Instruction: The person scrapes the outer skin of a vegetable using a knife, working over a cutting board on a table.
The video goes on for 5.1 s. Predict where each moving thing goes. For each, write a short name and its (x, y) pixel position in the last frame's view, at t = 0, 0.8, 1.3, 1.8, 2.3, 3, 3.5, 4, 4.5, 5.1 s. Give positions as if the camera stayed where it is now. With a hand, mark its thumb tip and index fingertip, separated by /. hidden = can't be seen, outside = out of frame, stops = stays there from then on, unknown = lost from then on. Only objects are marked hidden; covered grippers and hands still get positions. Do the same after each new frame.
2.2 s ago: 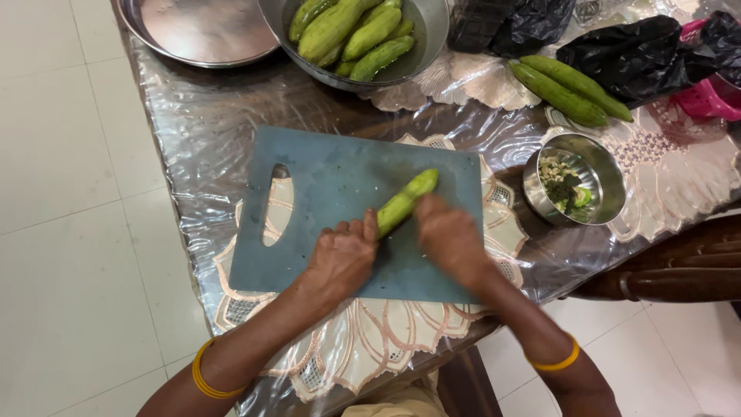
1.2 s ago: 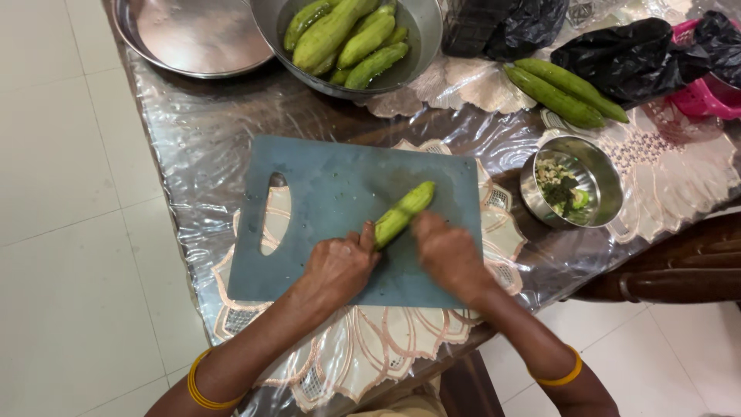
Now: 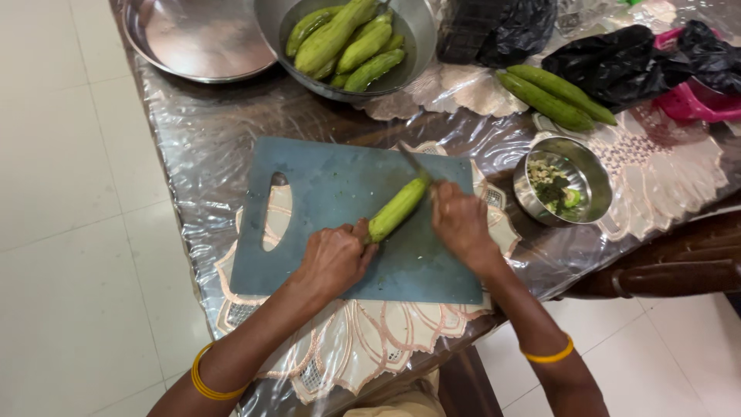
knife with orange handle: (427, 180) (413, 203) (435, 184) (429, 180) (415, 178) (433, 176) (371, 221) (374, 225) (394, 206) (419, 168)
left hand: (372, 246)/(360, 220) (365, 249)/(359, 238) (365, 248)/(356, 246) (365, 242)/(355, 221) (366, 244)/(355, 220) (364, 246)/(354, 224) (353, 244)/(355, 234) (355, 244)/(356, 233) (359, 243)/(356, 224) (361, 242)/(355, 218)
right hand: (435, 192)/(439, 190) (434, 222)/(432, 214) (442, 204)/(449, 197) (439, 195)/(445, 187) (422, 192)/(429, 191) (444, 186)/(447, 187) (396, 236)/(395, 225) (395, 241)/(399, 225) (408, 206)/(415, 206) (424, 181)/(430, 179)

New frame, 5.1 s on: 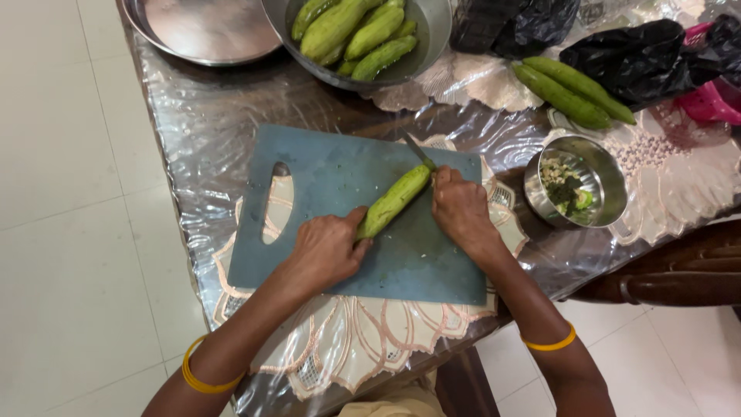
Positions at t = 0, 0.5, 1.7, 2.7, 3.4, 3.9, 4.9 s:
long green gourd: (388, 208) (393, 214) (396, 212) (392, 216) (398, 218) stops
knife with orange handle: (431, 166) (417, 182) (428, 182) (434, 182) (427, 182) (424, 190) (433, 182)
left hand: (368, 241)/(362, 216) (373, 251)/(367, 212) (371, 254)/(367, 214) (358, 249)/(364, 221) (380, 252)/(375, 217) (376, 260)/(366, 240) (372, 263)/(372, 217)
right hand: (435, 180)/(442, 177) (429, 196)/(436, 194) (437, 200)/(437, 191) (439, 194)/(448, 195) (431, 197)/(438, 195) (429, 201)/(440, 203) (448, 205)/(443, 199)

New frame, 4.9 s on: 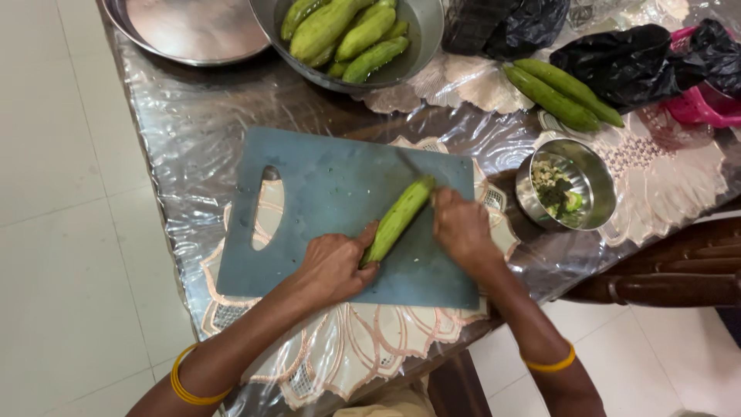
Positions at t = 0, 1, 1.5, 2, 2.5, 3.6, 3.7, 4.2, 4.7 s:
long green gourd: (394, 225) (403, 222) (400, 224) (410, 231) (406, 222) (398, 223) stops
knife with orange handle: (428, 185) (390, 229) (440, 178) (449, 186) (432, 186) (435, 178) (424, 196) (439, 171) (448, 174)
left hand: (369, 267)/(369, 221) (377, 266)/(371, 236) (376, 267)/(368, 244) (371, 271)/(380, 238) (369, 259)/(377, 232) (376, 259)/(365, 250) stops
right hand: (444, 208)/(439, 202) (410, 249)/(413, 237) (451, 195)/(451, 191) (456, 197)/(461, 199) (441, 207)/(447, 209) (440, 192)/(447, 192) (426, 209)/(432, 209) (446, 183)/(454, 184) (453, 186)/(460, 185)

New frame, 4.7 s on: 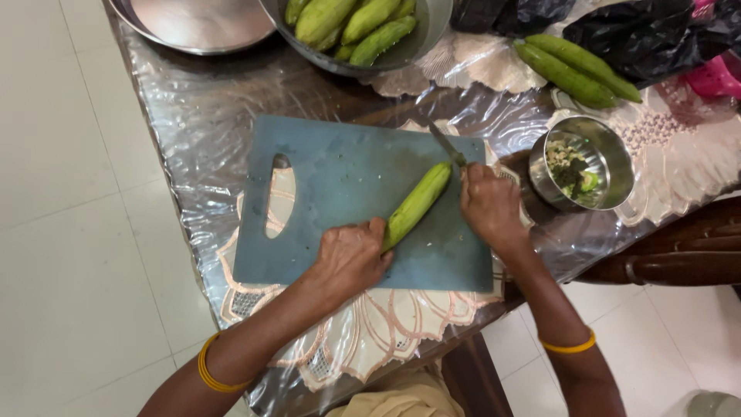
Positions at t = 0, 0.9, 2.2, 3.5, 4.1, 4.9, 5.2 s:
long green gourd: (411, 211) (412, 214) (411, 202) (414, 204) (417, 196) (430, 199) (424, 199)
knife with orange handle: (460, 161) (469, 164) (451, 166) (428, 195) (439, 181) (397, 223) (464, 163)
right hand: (465, 173)/(471, 172) (470, 175)/(476, 172) (452, 179)/(461, 180) (437, 210)/(440, 209) (445, 193)/(452, 196) (417, 242)/(422, 238) (463, 178)/(472, 181)

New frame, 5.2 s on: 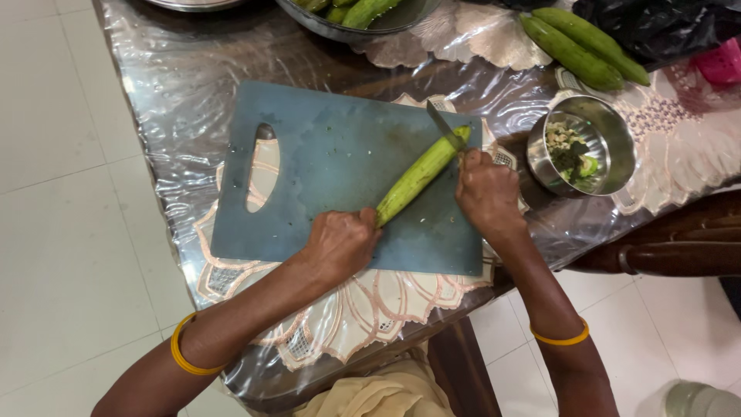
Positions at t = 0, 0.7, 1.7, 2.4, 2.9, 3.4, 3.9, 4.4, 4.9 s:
knife with orange handle: (460, 145) (428, 172) (429, 172) (455, 147) (417, 179) (395, 202) (422, 185) (459, 164) (492, 140)
left hand: (377, 230)/(364, 228) (377, 230)/(362, 226) (379, 231)/(365, 230) (378, 231)/(358, 226) (368, 228)/(363, 224) (357, 240)/(361, 228) (371, 230)/(358, 226) (357, 230)/(360, 228) (346, 228)/(349, 226)
right hand: (457, 160)/(467, 163) (435, 187)/(440, 189) (439, 183)/(447, 187) (457, 160)/(466, 166) (427, 195)/(436, 199) (422, 227)/(423, 218) (436, 207)/(435, 197) (462, 181)/(468, 185) (493, 154)/(501, 159)

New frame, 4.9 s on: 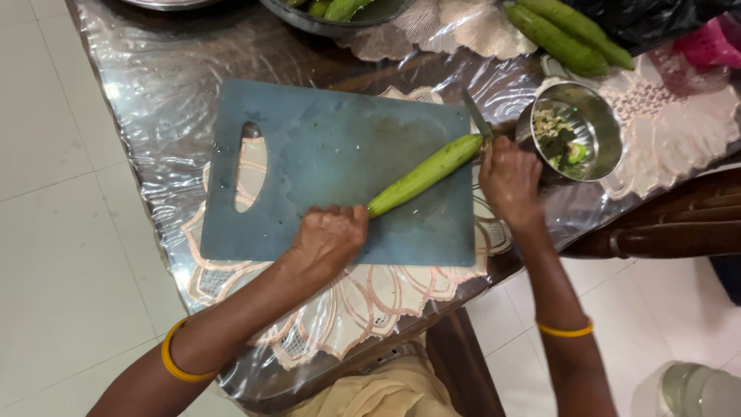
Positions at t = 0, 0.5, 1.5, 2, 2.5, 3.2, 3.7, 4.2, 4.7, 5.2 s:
long green gourd: (420, 178) (413, 172) (388, 188) (365, 180) (366, 180) (354, 183) (351, 186) (357, 181) (352, 168) (347, 182)
knife with orange handle: (486, 133) (456, 124) (430, 186) (411, 168) (426, 138) (405, 142) (408, 147) (410, 134) (412, 123) (402, 120)
left hand: (342, 226)/(345, 223) (347, 206)/(349, 203) (402, 188)/(380, 135) (381, 194)/(373, 155) (344, 200)/(348, 166) (350, 184)/(350, 151) (347, 181)/(351, 157) (360, 192)/(344, 177) (335, 198)/(341, 165) (344, 188)/(332, 181)
right hand: (488, 147)/(496, 152) (449, 145)/(463, 123) (417, 201)/(414, 198) (418, 184)/(420, 172) (432, 156)/(438, 148) (410, 158)/(419, 158) (421, 169)/(424, 162) (423, 154)/(424, 151) (415, 137)/(426, 134) (409, 131)/(416, 131)

